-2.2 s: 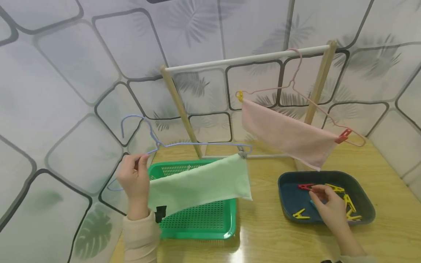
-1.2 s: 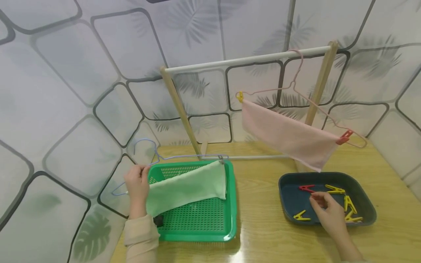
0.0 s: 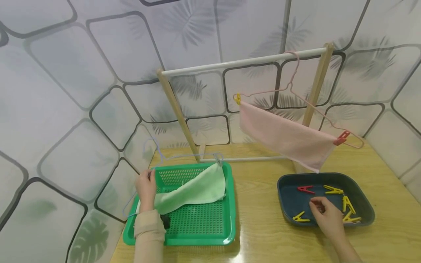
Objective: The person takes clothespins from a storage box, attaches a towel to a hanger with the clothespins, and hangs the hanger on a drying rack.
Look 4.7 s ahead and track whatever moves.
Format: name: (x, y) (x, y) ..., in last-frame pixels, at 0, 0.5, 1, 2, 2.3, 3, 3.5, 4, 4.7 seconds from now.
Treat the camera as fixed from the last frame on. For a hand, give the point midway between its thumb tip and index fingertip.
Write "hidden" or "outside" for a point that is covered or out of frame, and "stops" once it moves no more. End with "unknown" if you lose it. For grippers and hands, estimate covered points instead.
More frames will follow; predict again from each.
blue wire hanger: (163, 159) (165, 166) (167, 167) stops
left hand: (154, 170) (156, 175) (157, 178) (154, 178) (145, 181) stops
right hand: (309, 201) (309, 202) (309, 202) (308, 202) (308, 201) (303, 200) (295, 209) (291, 213) (296, 211)

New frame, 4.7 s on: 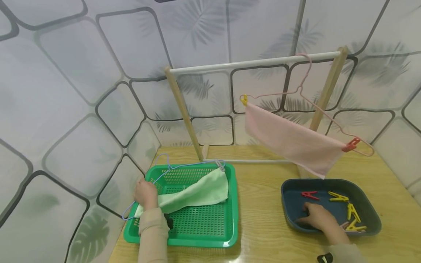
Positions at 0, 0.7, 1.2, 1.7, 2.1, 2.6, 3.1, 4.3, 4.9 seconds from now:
light blue clothespin: (327, 213) (325, 210) (322, 209) (314, 212) stops
right hand: (299, 217) (323, 209) (322, 214) (317, 218) (317, 217) (317, 216) (316, 212) (313, 211) (313, 210)

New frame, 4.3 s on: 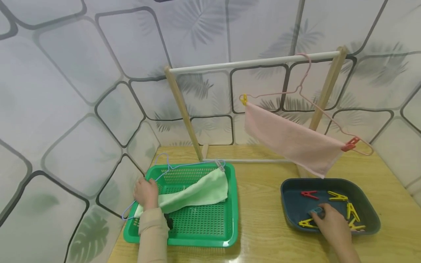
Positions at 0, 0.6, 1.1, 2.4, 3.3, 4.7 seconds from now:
blue wire hanger: (170, 169) (170, 168) (165, 159) (184, 131) (233, 125) (275, 133)
light green towel: (193, 195) (193, 195) (193, 194) (204, 169) (248, 170) (289, 179)
light blue clothespin: (315, 211) (315, 210) (315, 210) (315, 209) (308, 188) hidden
left hand: (148, 181) (156, 181) (153, 177) (164, 149) (207, 140) (242, 147)
right hand: (313, 210) (313, 210) (313, 209) (313, 209) (312, 191) (232, 170)

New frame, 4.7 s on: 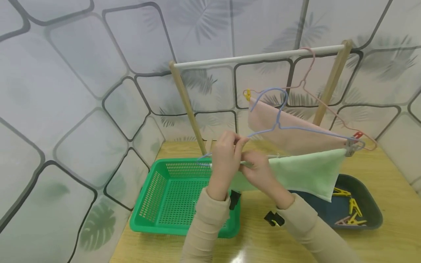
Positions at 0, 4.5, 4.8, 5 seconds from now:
blue wire hanger: (277, 127) (294, 139) (291, 137) (288, 136)
light green towel: (291, 172) (297, 179) stops
left hand: (244, 140) (259, 150) (258, 147) (255, 146)

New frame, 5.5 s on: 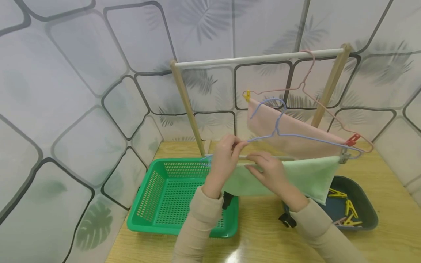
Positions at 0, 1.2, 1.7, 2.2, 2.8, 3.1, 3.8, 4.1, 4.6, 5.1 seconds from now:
blue wire hanger: (276, 133) (254, 131) (255, 133) (255, 132) (260, 124) (261, 123) (257, 118) (257, 115) (257, 107) (258, 88)
light green towel: (289, 175) (257, 177) (258, 178) (258, 178) (261, 173) (261, 172) (263, 168) (263, 166) (263, 163) (263, 152)
light blue clothespin: (207, 160) (192, 162) (192, 158) (193, 155) hidden hidden hidden hidden hidden hidden
left hand: (244, 144) (226, 143) (225, 143) (225, 142) (218, 135) (218, 134) (215, 130) (215, 127) (217, 120) (219, 103)
right hand: (246, 161) (288, 147) (301, 143) (306, 147) (312, 141) (314, 140) (324, 138) (324, 137) (325, 130) (325, 113)

